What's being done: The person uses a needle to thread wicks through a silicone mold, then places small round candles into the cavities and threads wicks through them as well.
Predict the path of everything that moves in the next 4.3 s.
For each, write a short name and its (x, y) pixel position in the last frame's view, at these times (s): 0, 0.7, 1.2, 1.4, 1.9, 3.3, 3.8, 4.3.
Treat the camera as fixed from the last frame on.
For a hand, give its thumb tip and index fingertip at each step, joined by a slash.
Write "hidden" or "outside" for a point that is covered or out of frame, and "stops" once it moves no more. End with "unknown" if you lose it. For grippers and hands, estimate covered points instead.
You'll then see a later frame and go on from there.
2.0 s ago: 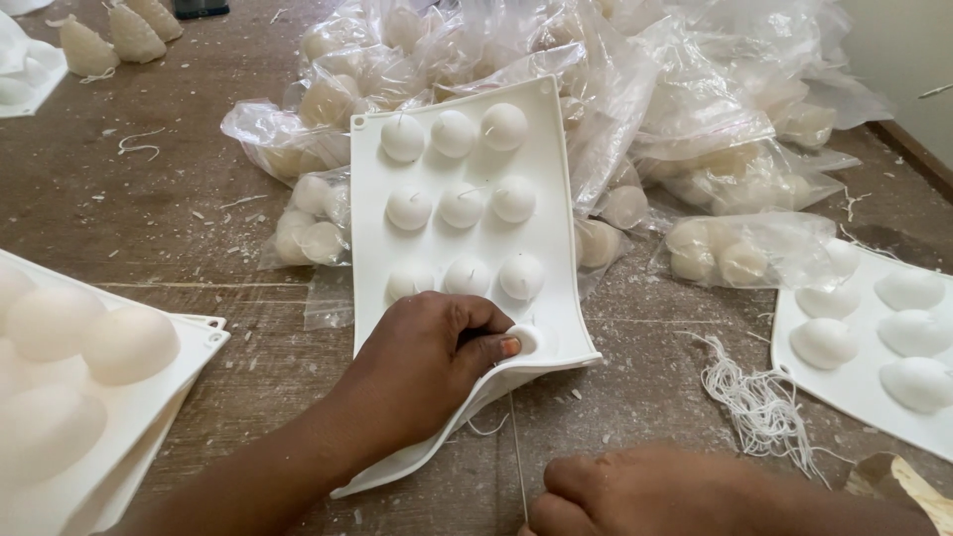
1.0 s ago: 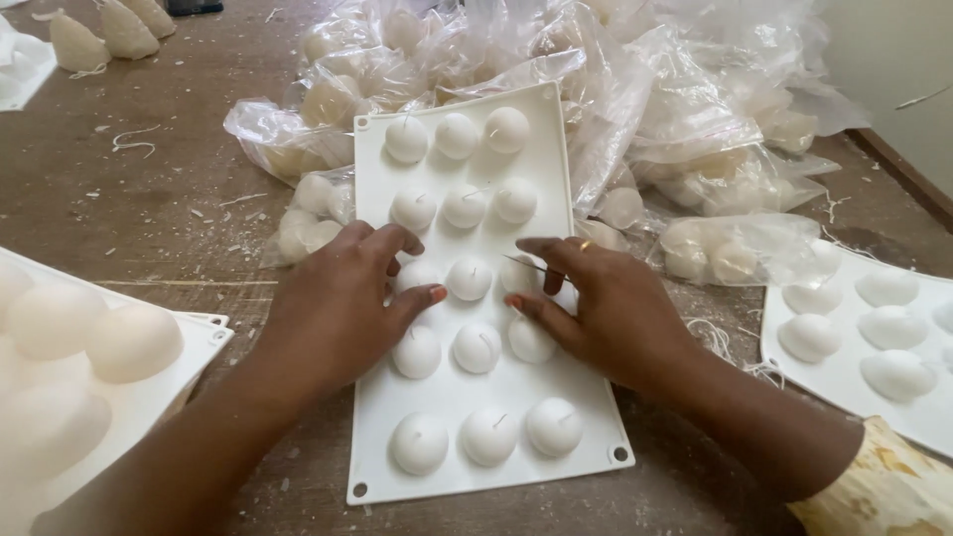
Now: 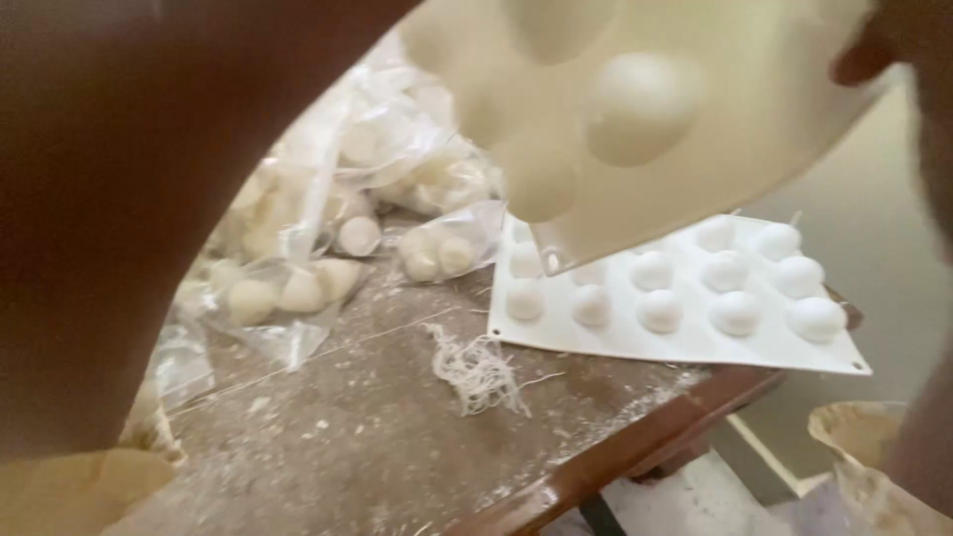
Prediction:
white silicone mold with round cavities: (640, 97) (700, 210) (574, 197) stops
long metal needle: hidden hidden (299, 342) (232, 407) (38, 364) hidden hidden hidden
silicone mold with peach-colored cavities: outside outside outside outside outside hidden hidden (338, 162)
left hand: (496, 68)/(524, 19) (583, 291)/(597, 236) (274, 428)/(277, 378) outside outside outside outside outside
right hand: (707, 41)/(702, 40) (652, 243)/(681, 223) (302, 377)/(305, 380) (199, 465)/(232, 438) (25, 440)/(42, 342) unknown

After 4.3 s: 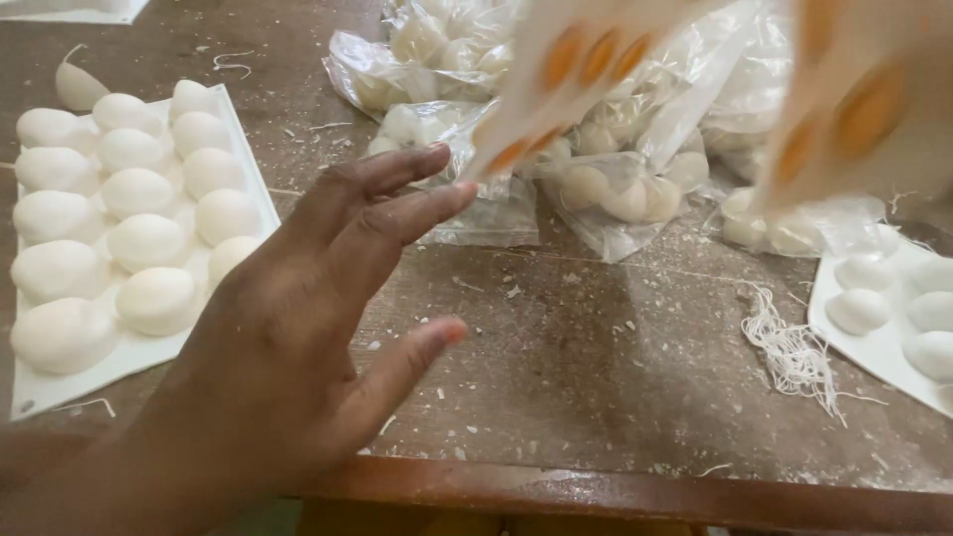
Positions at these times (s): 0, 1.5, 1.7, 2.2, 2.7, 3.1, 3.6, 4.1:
long metal needle: hidden (706, 214) (685, 228) (655, 275) (619, 253) (605, 242) (601, 234) (597, 223)
silicone mold with peach-colored cavities: (700, 74) (488, 273) stops
short white wick: hidden hidden hidden hidden hidden hidden (691, 287) (687, 264)
bundle of white wicks: (792, 354) (792, 354) (792, 354) (792, 354) (792, 354) (792, 354) (792, 354) (720, 327)
left hand: (463, 348)/(447, 189) (613, 283)/(621, 270) (627, 285)/(676, 267) (660, 321)/(692, 287) (596, 281)/(626, 269) (608, 292)/(609, 280) (612, 286)/(610, 263) (620, 272)/(618, 252)
right hand: (904, 379)/(861, 359) (717, 160)/(665, 162) (724, 156)/(695, 154) (747, 294)/(771, 292) (733, 320)/(730, 303) (713, 308)/(709, 298) (701, 276)/(707, 267) (714, 262)/(734, 255)

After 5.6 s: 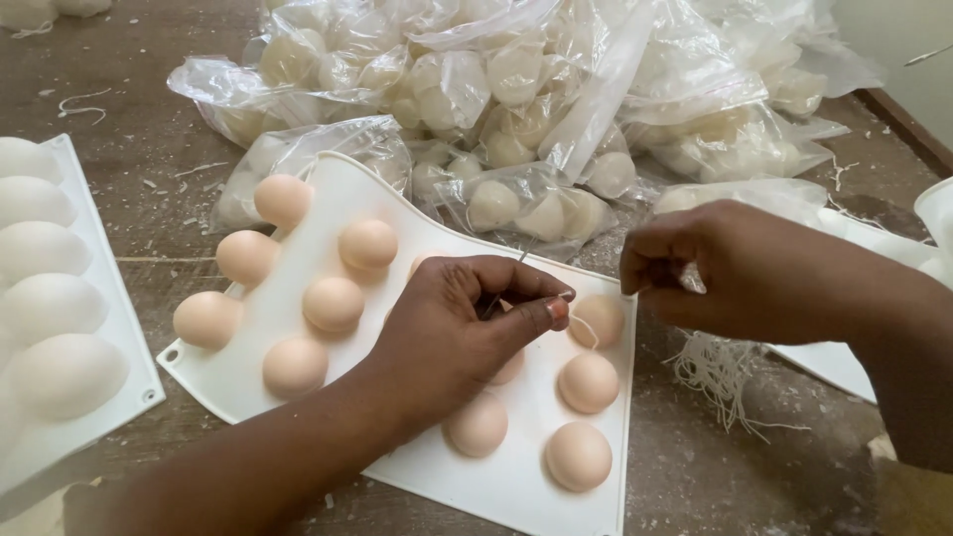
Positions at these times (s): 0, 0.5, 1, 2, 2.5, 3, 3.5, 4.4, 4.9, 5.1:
long metal needle: (517, 264) (414, 438) (438, 433) (425, 452) (426, 457) (433, 461) (476, 362) stops
short white wick: (587, 326) (564, 289) (558, 285) (545, 278) (540, 285) (558, 274) (566, 251) (543, 264) stops
left hand: (561, 312)/(570, 307) (552, 304)/(558, 301) (539, 278)/(547, 289) (535, 272)/(543, 293) (528, 272)/(531, 306) (519, 257)/(538, 313) (500, 300)/(513, 266) (504, 303)/(517, 254) (520, 294)/(520, 255) (519, 294)/(519, 254)
right hand: (647, 302)/(654, 285) (568, 317)/(527, 249) (562, 294)/(536, 246) (570, 291)/(552, 275) (566, 290)/(549, 283) (572, 287)/(574, 288) (584, 264)/(586, 260) (562, 272)/(567, 264) (552, 279)/(563, 268) (546, 282)/(561, 270)

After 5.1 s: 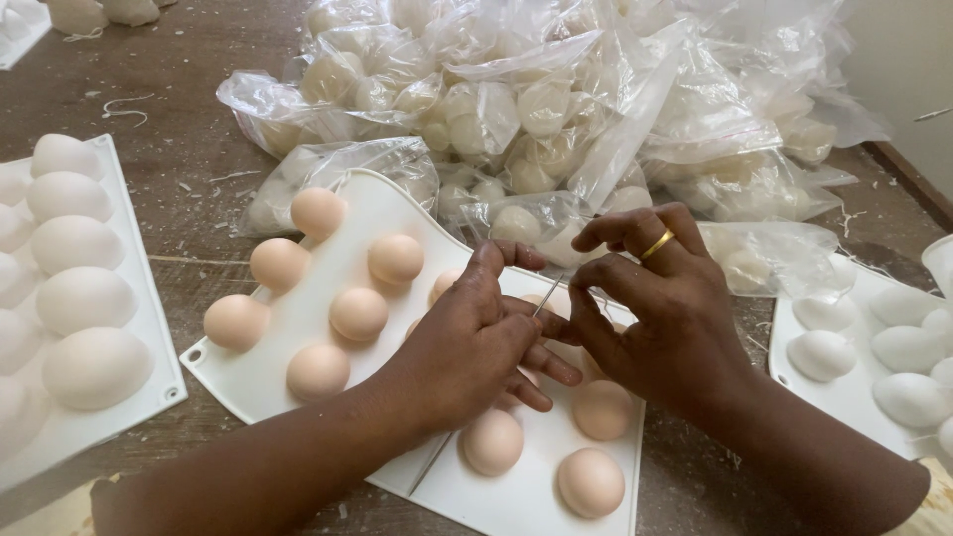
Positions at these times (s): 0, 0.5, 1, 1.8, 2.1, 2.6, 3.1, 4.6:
long metal needle: (494, 372) (498, 371) (553, 320) (554, 316) (556, 317) (554, 314) (556, 315) (705, 316)
short white wick: (566, 281) (565, 279) (588, 290) (581, 304) (577, 303) (575, 305) (581, 291) (807, 209)
left hand: (545, 310)/(544, 271) (536, 317)/(541, 265) (541, 326)/(560, 273) (537, 330)/(562, 283) (535, 328)/(561, 278) (539, 320)/(560, 281) (546, 330)/(560, 276) (625, 506)/(631, 375)
right hand: (570, 300)/(586, 289) (562, 303)/(583, 282) (603, 285)/(572, 282) (595, 309)/(587, 307) (605, 305)/(600, 303) (592, 308)/(560, 303) (583, 306)/(552, 301) (783, 206)/(730, 226)

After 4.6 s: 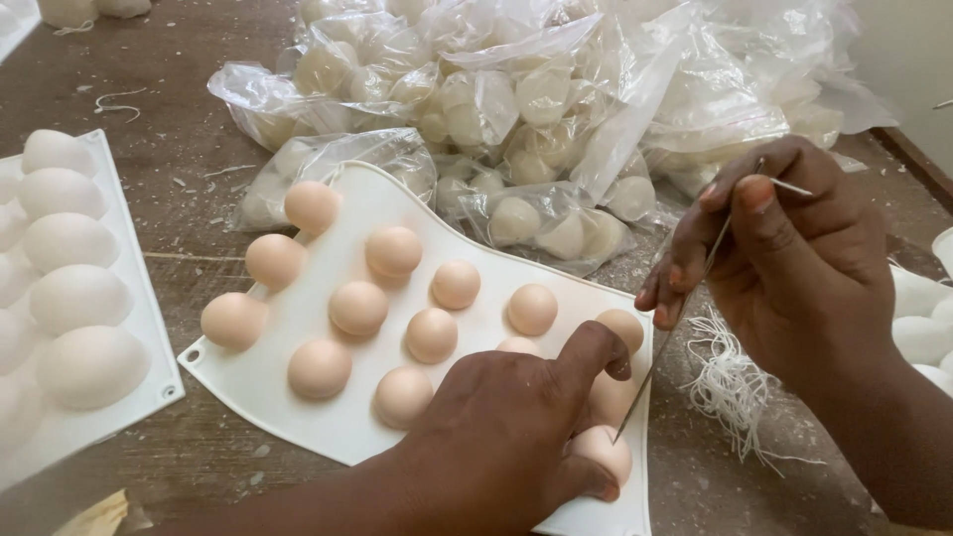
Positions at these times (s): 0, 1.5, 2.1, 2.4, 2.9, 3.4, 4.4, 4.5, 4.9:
long metal needle: (688, 298) (580, 385) (590, 402) (632, 381) (701, 349) (714, 353) (761, 196) (758, 192) (756, 184)
silicone mold with peach-colored cavities: (430, 342) (421, 329) (414, 307) (407, 303) (409, 304) (404, 301) (429, 338) stops
short white wick: (789, 186) (585, 269) (504, 234) (481, 248) (459, 250) (457, 249) (595, 445) stops
left hand: (609, 489)/(616, 359) (587, 372)/(556, 244) (524, 293)/(498, 210) (519, 274)/(510, 235) (514, 266)/(510, 231) (516, 265)/(503, 232) (580, 348)/(580, 300) (597, 392)/(587, 339) (586, 477)/(576, 435)
right hand: (765, 184)/(713, 205) (571, 279)/(555, 302) (556, 360)/(527, 318) (566, 326)/(553, 301) (640, 324)/(643, 302) (680, 348)/(667, 311) (803, 165)/(740, 222) (790, 171)/(733, 235) (784, 165)/(730, 222)

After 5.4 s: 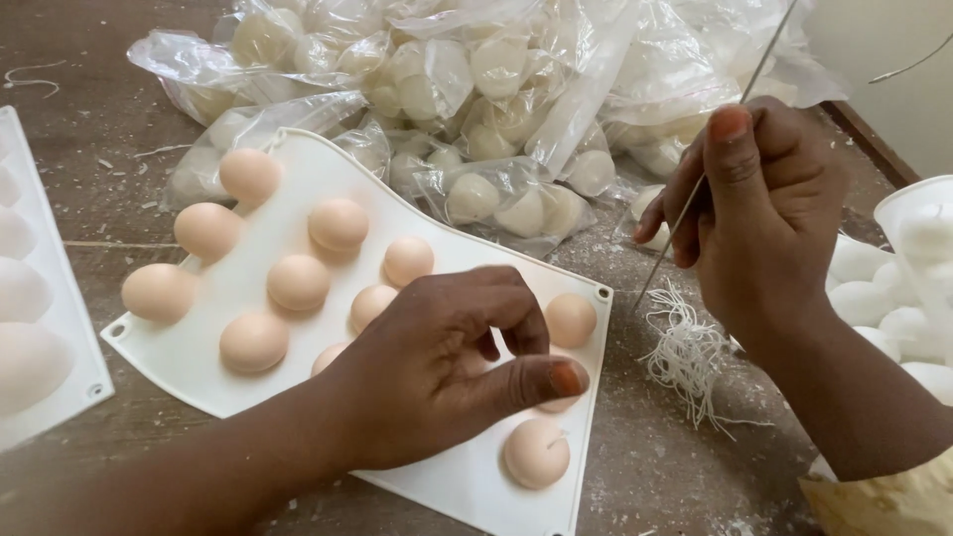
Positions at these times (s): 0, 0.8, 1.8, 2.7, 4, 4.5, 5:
long metal needle: (715, 156) (575, 362) (523, 365) (518, 266) (504, 212) hidden hidden
short white wick: hidden hidden (618, 365) (566, 349) (537, 220) (564, 209) (529, 220)
bundle of white wicks: (685, 357) (685, 357) (654, 396) (711, 355) hidden hidden hidden
left hand: (569, 401)/(526, 381) (557, 359)/(596, 349) (622, 388)/(603, 372) (519, 329)/(500, 325) (455, 263)/(506, 243) unknown
right hand: (740, 127)/(696, 190) (631, 323)/(611, 317) (637, 365)/(620, 355) (669, 332)/(638, 304) (549, 231)/(540, 227) (556, 214)/(564, 206) (547, 229)/(558, 224)

